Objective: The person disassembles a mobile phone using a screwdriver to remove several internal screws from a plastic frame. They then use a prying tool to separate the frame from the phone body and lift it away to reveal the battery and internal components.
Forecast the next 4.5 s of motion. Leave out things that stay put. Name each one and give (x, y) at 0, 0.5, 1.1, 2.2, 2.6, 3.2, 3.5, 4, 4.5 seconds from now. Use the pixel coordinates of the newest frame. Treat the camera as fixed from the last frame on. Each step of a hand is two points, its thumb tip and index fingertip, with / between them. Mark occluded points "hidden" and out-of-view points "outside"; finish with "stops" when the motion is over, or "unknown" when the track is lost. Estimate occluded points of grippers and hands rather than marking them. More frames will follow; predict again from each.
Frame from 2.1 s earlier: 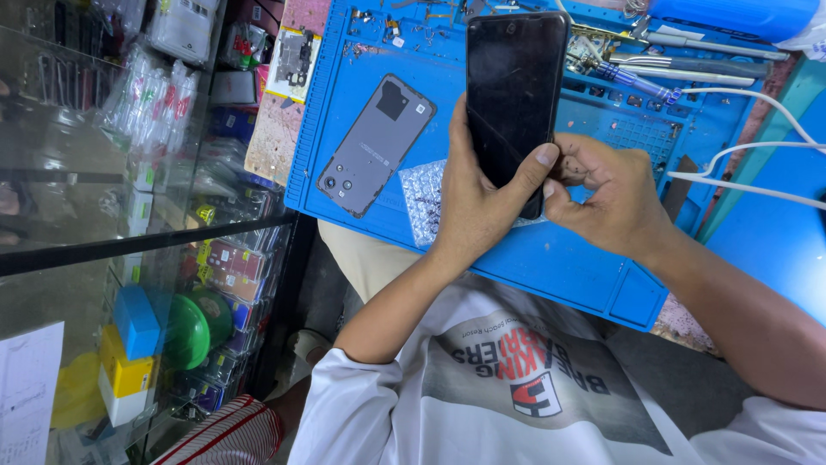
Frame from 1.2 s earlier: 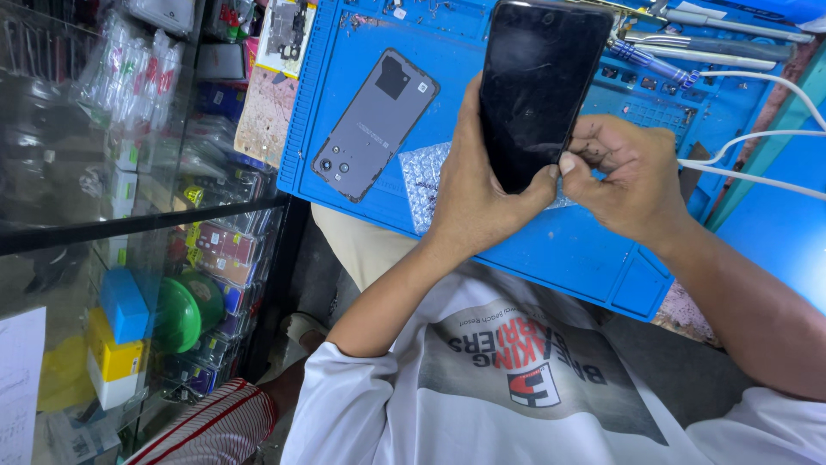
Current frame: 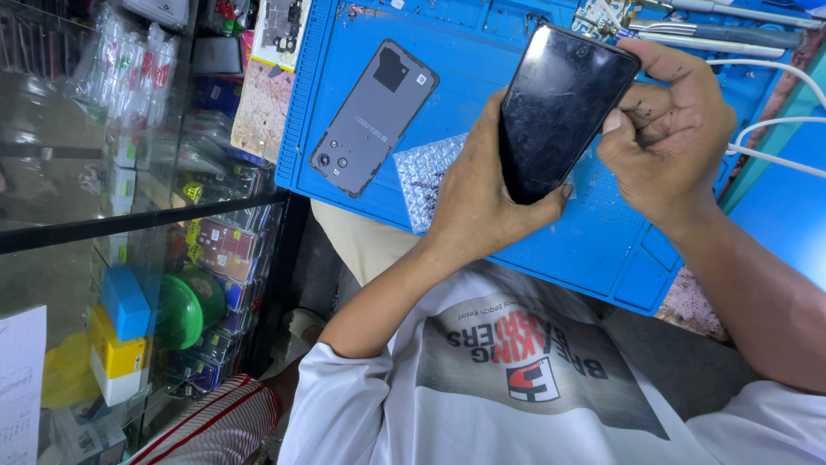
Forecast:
black smartphone body: (561, 111) (568, 117) (548, 120) (497, 118) (504, 123) (511, 135) (498, 130) (504, 136) (477, 128)
dark plastic phone frame: hidden hidden hidden (495, 109) (504, 123) (514, 131) (492, 124) (505, 131) (474, 123)
metal shield with black film: hidden hidden hidden (499, 91) (509, 97) (535, 108) (541, 102) (558, 119) (541, 174)
left hand: (565, 194)/(504, 82) (557, 202)/(511, 84) (509, 202)/(498, 73) (455, 143)/(512, 131) (475, 162)/(507, 150) (501, 174)/(528, 150) (490, 158)/(535, 138) (499, 169)/(532, 144) (481, 169)/(508, 137)
right hand: (616, 112)/(637, 55) (640, 96)/(644, 71) (633, 105)/(619, 58) (511, 228)/(531, 188) (511, 232)/(534, 188) (540, 139)/(557, 128) (551, 128)/(561, 123) (548, 144)/(556, 116) (539, 168)/(540, 163)

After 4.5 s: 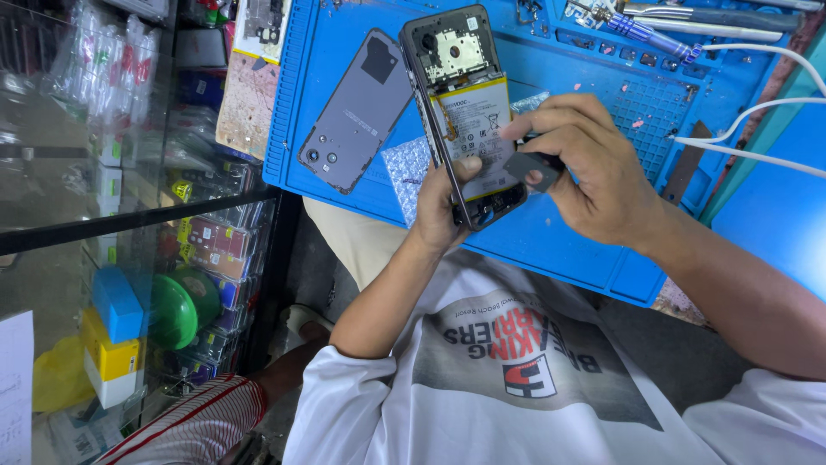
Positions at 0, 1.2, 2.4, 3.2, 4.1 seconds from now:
black smartphone body: (467, 121) (476, 131) (543, 147) (530, 141) (534, 140)
dark plastic phone frame: (465, 116) (471, 126) (574, 159) (555, 135) (573, 125)
metal shield with black film: (533, 167) (592, 112) (469, 54) stops
left hand: (472, 163)/(500, 130) (478, 175)/(527, 134) (533, 208)/(560, 168) (527, 194)/(551, 149) (531, 195)/(539, 135)
right hand: (531, 161)/(532, 156) (585, 112)/(572, 141) (573, 125)/(575, 30) (547, 134)/(555, 103) (542, 124)/(538, 107)

